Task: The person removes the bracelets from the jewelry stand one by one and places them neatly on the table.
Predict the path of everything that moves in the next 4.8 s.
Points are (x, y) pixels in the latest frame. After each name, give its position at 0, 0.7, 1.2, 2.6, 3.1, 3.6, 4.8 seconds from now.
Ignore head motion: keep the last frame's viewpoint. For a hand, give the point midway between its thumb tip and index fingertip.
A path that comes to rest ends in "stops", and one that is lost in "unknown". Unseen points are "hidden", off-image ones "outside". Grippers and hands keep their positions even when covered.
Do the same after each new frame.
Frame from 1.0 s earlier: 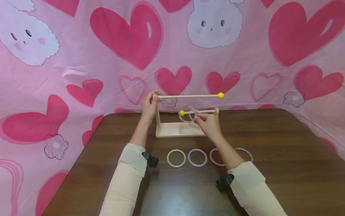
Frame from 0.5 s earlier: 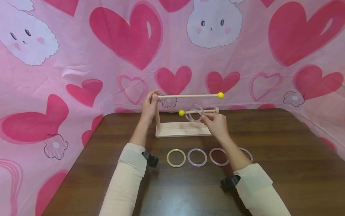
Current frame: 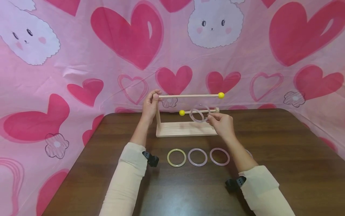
dusky pink translucent bracelet: (201, 114) (208, 116) (215, 116) (230, 120) (236, 122) (244, 126) (257, 139)
right hand: (209, 115) (217, 118) (224, 118) (240, 123) (247, 125) (255, 129) (272, 140)

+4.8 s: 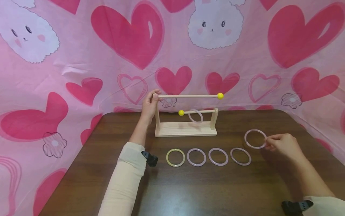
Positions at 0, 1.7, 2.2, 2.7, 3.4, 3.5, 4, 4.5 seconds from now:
dusky pink translucent bracelet: (256, 139) hidden (262, 158) stops

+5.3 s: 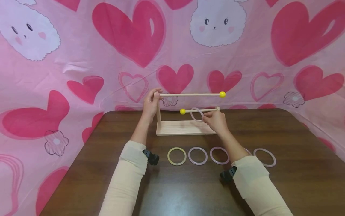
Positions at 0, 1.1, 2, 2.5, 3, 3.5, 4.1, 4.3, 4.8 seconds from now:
pale lilac translucent bracelet: (197, 115) (192, 112) (187, 112) (183, 111) (182, 113) (190, 114) (203, 114) (208, 115) (216, 114)
right hand: (203, 116) (198, 113) (193, 112) (191, 112) (190, 114) (199, 116) (212, 116) (218, 116) (226, 116)

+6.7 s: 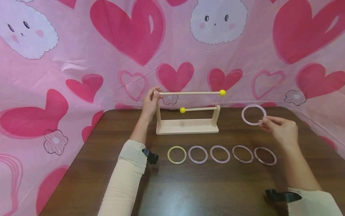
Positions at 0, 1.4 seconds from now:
pale lilac translucent bracelet: (254, 115) (275, 132)
right hand: (266, 118) (287, 137)

